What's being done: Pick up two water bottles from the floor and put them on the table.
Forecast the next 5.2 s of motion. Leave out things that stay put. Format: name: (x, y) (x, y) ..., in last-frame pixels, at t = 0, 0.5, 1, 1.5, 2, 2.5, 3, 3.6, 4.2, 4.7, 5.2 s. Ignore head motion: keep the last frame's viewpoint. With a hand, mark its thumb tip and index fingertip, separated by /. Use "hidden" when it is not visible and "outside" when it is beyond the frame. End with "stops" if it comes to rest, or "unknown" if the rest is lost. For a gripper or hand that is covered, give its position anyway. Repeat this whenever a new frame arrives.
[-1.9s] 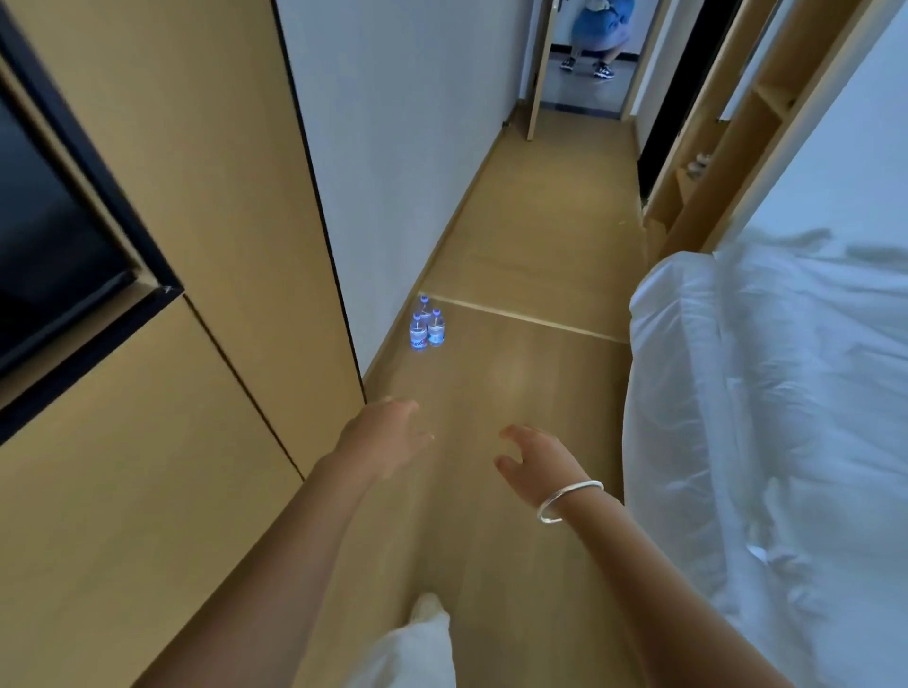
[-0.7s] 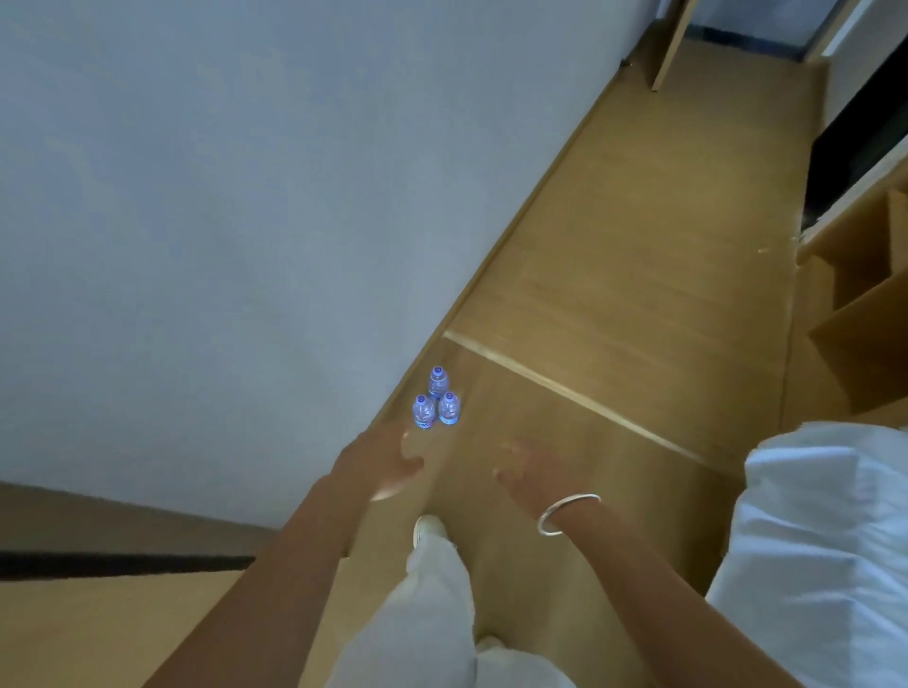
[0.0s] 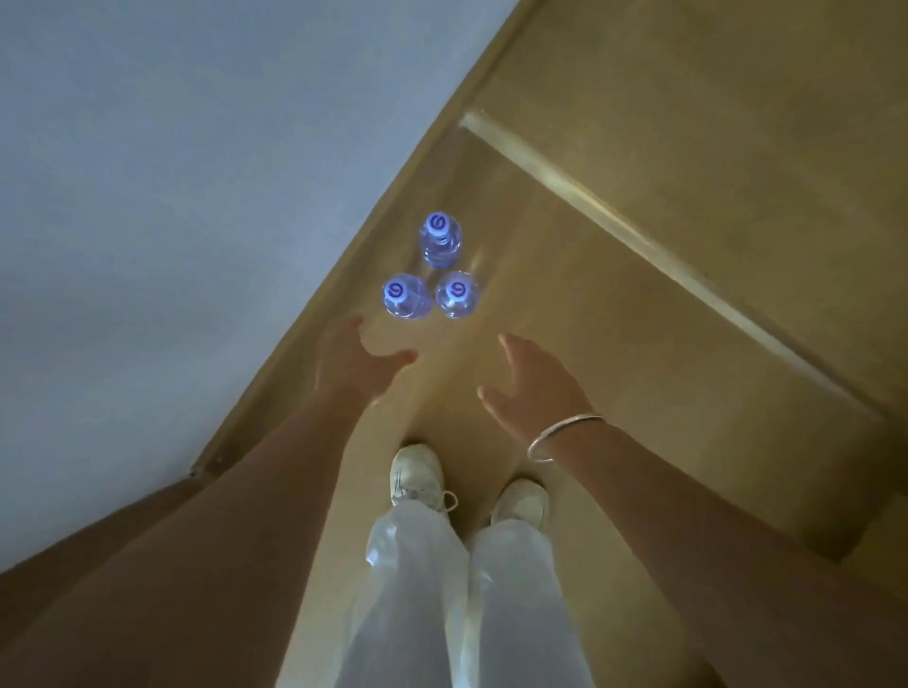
clear water bottle with purple cap: (406, 296) (407, 290) (366, 358) outside hidden hidden hidden hidden hidden hidden hidden
clear water bottle with purple cap: (457, 295) (457, 292) (461, 339) outside hidden hidden hidden hidden hidden hidden hidden
left hand: (417, 348)/(356, 313) (430, 301)/(413, 288) (387, 366)/(366, 347) unknown
right hand: (479, 384)/(500, 331) (433, 312)/(467, 271) (437, 363)/(463, 320) outside unknown

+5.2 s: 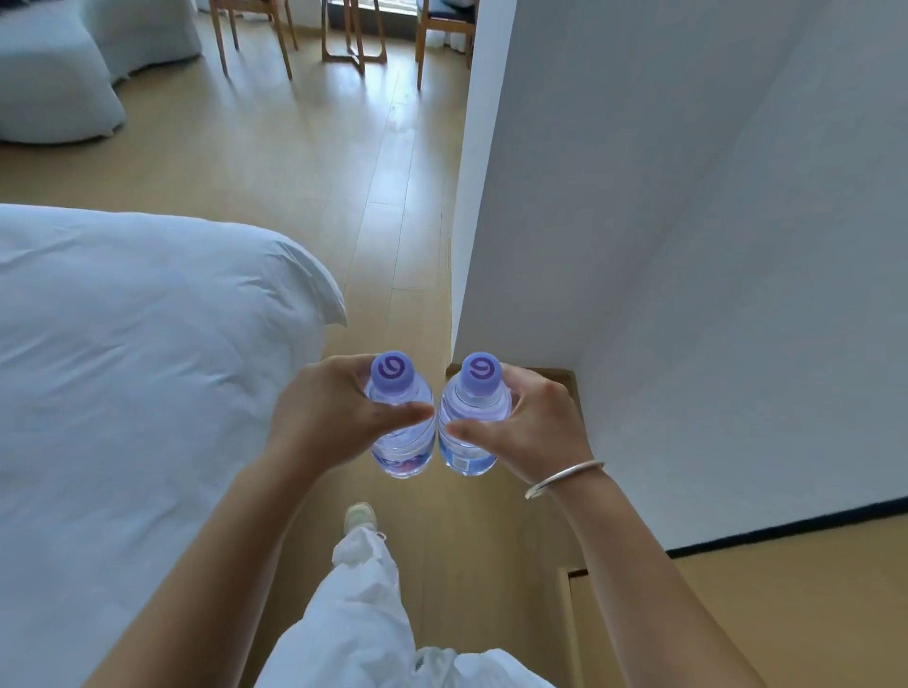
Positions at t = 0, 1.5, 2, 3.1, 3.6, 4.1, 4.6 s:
clear water bottle with purple cap: (399, 416) outside outside outside outside outside outside
clear water bottle with purple cap: (474, 414) (403, 57) (405, 12) outside outside outside outside
left hand: (429, 406)/(416, 391) (381, 26)/(378, 33) outside outside outside outside outside
right hand: (447, 421)/(464, 393) (393, 53)/(405, 56) (398, 10)/(408, 11) outside outside outside outside

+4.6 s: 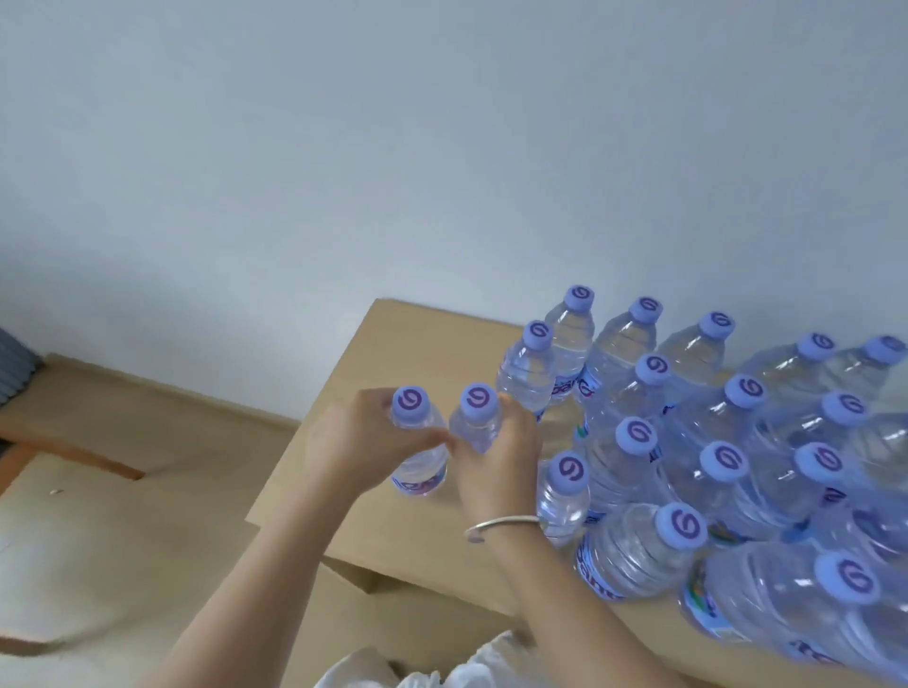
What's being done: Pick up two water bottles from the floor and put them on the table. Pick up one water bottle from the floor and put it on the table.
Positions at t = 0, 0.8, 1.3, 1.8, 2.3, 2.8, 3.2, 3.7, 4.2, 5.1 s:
clear water bottle with purple cap: (416, 441) (414, 409) (424, 436) hidden hidden hidden hidden hidden hidden hidden
clear water bottle with purple cap: (477, 423) (495, 422) (502, 452) hidden hidden hidden hidden hidden hidden hidden
left hand: (446, 431)/(405, 424) (433, 464)/(409, 456) (613, 661)/(606, 595) outside unknown
right hand: (446, 429)/(477, 410) (467, 430)/(541, 395) outside/(652, 653) unknown

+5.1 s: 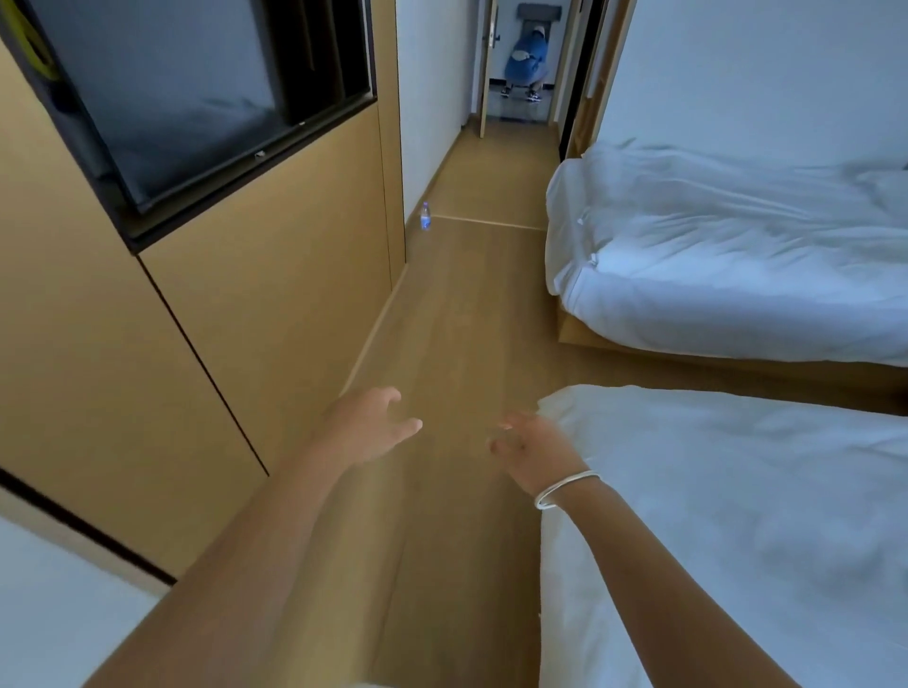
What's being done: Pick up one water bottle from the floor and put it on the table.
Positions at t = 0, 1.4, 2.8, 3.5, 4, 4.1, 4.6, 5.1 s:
clear water bottle with purple cap: (426, 217) (426, 217) (426, 217) (426, 217) (426, 217) (426, 217) (426, 208) (429, 151)
left hand: (420, 416)/(397, 388) (489, 175)/(478, 179) (461, 118)/(453, 122) (442, 142)/(434, 147) (437, 191)/(426, 196) (435, 200)/(423, 205) (430, 202)/(427, 203) (433, 142)/(429, 147)
right hand: (492, 437)/(492, 424) (522, 179)/(522, 182) (483, 119)/(483, 122) (456, 134)/(456, 139) (443, 181)/(441, 184) (443, 190)/(441, 193) (441, 194)/(439, 197) (434, 157)/(427, 153)

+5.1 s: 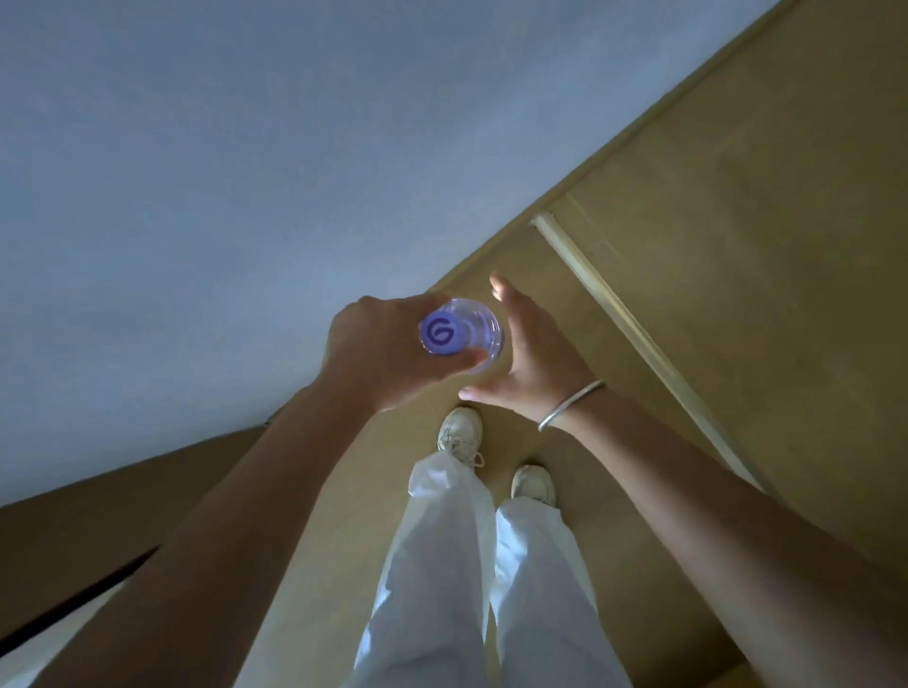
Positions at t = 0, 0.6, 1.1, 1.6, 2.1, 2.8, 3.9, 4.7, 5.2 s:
clear water bottle with purple cap: (460, 333) outside hidden hidden hidden outside outside outside outside
right hand: (458, 391)/(491, 278) outside unknown

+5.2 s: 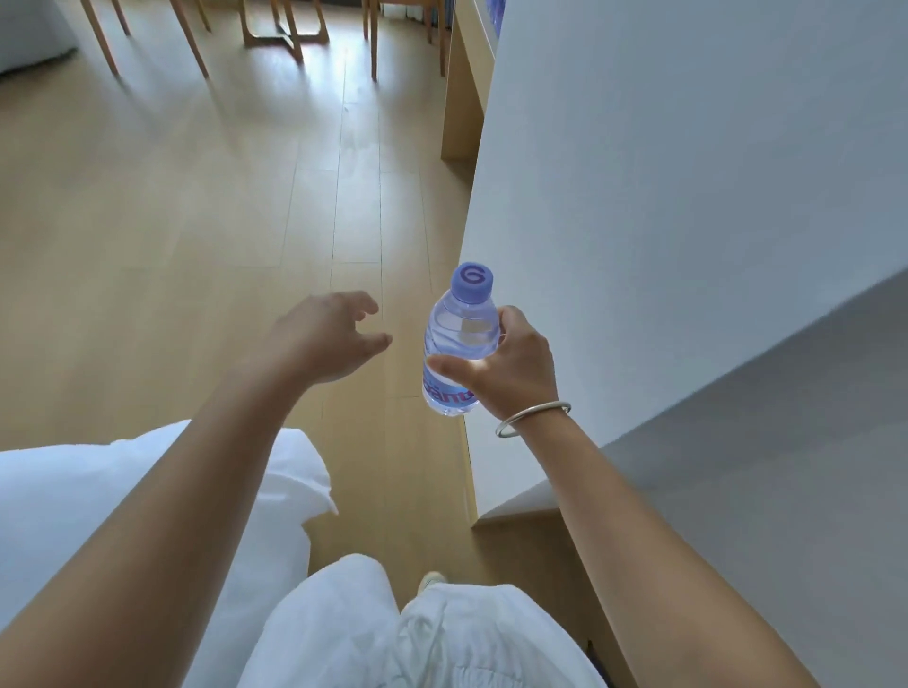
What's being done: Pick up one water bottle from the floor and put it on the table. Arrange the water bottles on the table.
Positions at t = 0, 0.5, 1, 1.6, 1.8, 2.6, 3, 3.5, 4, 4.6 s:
clear water bottle with purple cap: (460, 340) (419, 137) (428, 27) outside outside outside outside outside outside outside
left hand: (389, 331)/(377, 306) (383, 116)/(380, 105) (410, 16)/(410, 13) outside outside outside outside outside outside outside
right hand: (433, 354)/(473, 331) (396, 142)/(430, 138) (408, 22)/(436, 27) outside outside outside outside outside outside outside

